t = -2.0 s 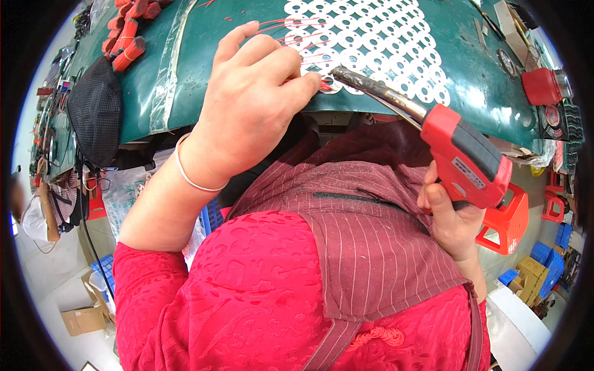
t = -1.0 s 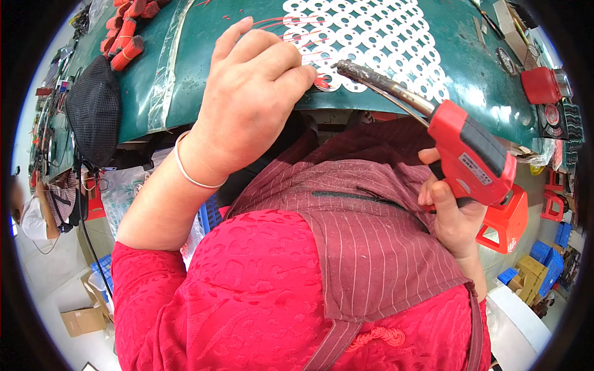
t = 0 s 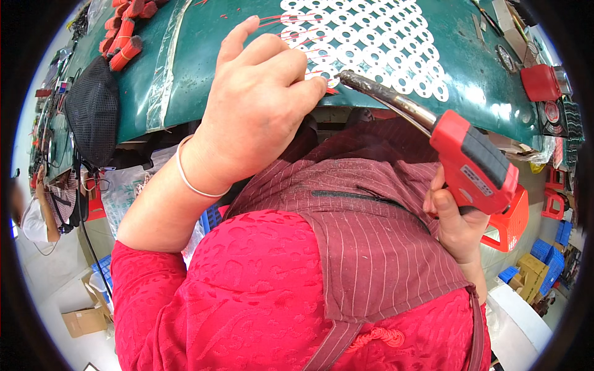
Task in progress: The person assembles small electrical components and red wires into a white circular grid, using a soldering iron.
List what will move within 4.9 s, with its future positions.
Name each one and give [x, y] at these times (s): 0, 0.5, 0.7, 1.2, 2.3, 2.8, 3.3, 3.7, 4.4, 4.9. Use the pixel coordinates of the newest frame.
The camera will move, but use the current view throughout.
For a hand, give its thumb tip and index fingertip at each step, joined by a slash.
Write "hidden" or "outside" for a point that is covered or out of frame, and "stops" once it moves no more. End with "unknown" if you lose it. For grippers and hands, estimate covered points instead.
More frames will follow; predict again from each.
red soldering gun: [459, 149] [456, 148] [455, 148] [479, 148] [473, 161] [470, 158] [477, 161] [466, 160] [467, 163] [473, 165]
bunch of thin red wires: [329, 90] [329, 91] [330, 90] [325, 85] [358, 89] [358, 90] stops
left hand: [306, 89]/[318, 85] [307, 88]/[317, 85] [308, 88]/[315, 84] [302, 81]/[317, 76] [339, 84]/[346, 84] [339, 86]/[345, 84] [339, 86]/[345, 84] [341, 85]/[344, 84] [346, 85]/[353, 86] [335, 83]/[345, 80]
right hand: [433, 196]/[442, 159] [432, 193]/[443, 155] [432, 192]/[442, 156] [460, 188]/[458, 152] [450, 199]/[461, 162] [445, 197]/[455, 162] [448, 199]/[458, 165] [440, 197]/[452, 168] stops

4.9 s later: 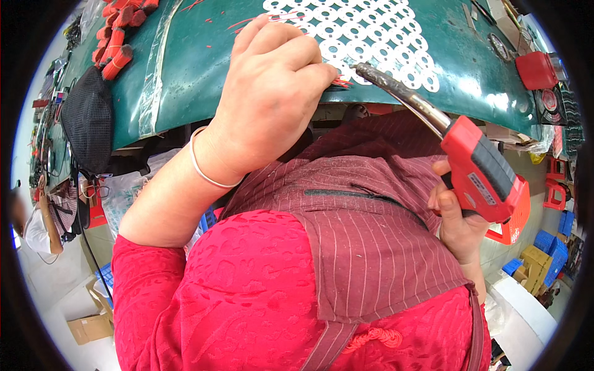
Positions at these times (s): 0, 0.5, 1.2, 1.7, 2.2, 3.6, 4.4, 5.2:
red soldering gun: [469, 157] [469, 146] [459, 138] [455, 140] [469, 146] [462, 125] [464, 128] [462, 118]
bunch of thin red wires: [339, 83] [329, 75] [327, 77] [327, 77] [329, 77] [335, 60] [336, 61] [326, 49]
left hand: [320, 79]/[329, 76] [318, 74]/[332, 71] [308, 70]/[322, 69] [312, 71]/[329, 71] [316, 70]/[333, 70] [329, 60]/[339, 57] [329, 60]/[339, 57] [316, 45]/[328, 43]
right hand: [438, 193]/[446, 162] [440, 183]/[450, 149] [434, 183]/[442, 151] [432, 182]/[440, 150] [440, 186]/[452, 145] [439, 169]/[447, 137] [437, 168]/[450, 132] [440, 159]/[450, 123]

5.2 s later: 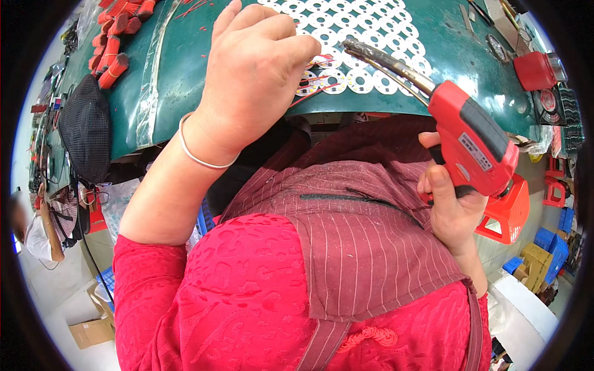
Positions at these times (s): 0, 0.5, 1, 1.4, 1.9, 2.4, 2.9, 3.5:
red soldering gun: [459, 125] [455, 121] [456, 123] [450, 122] [445, 122] [452, 124] [458, 126] [460, 111]
bunch of thin red wires: [320, 58] [320, 62] [321, 62] [321, 61] [320, 61] [320, 61] [306, 64] [331, 43]
right hand: [436, 168]/[447, 131] [433, 162]/[439, 131] [435, 165]/[441, 134] [427, 167]/[438, 137] [424, 166]/[434, 135] [429, 168]/[440, 127] [433, 166]/[442, 132] [437, 152]/[447, 117]

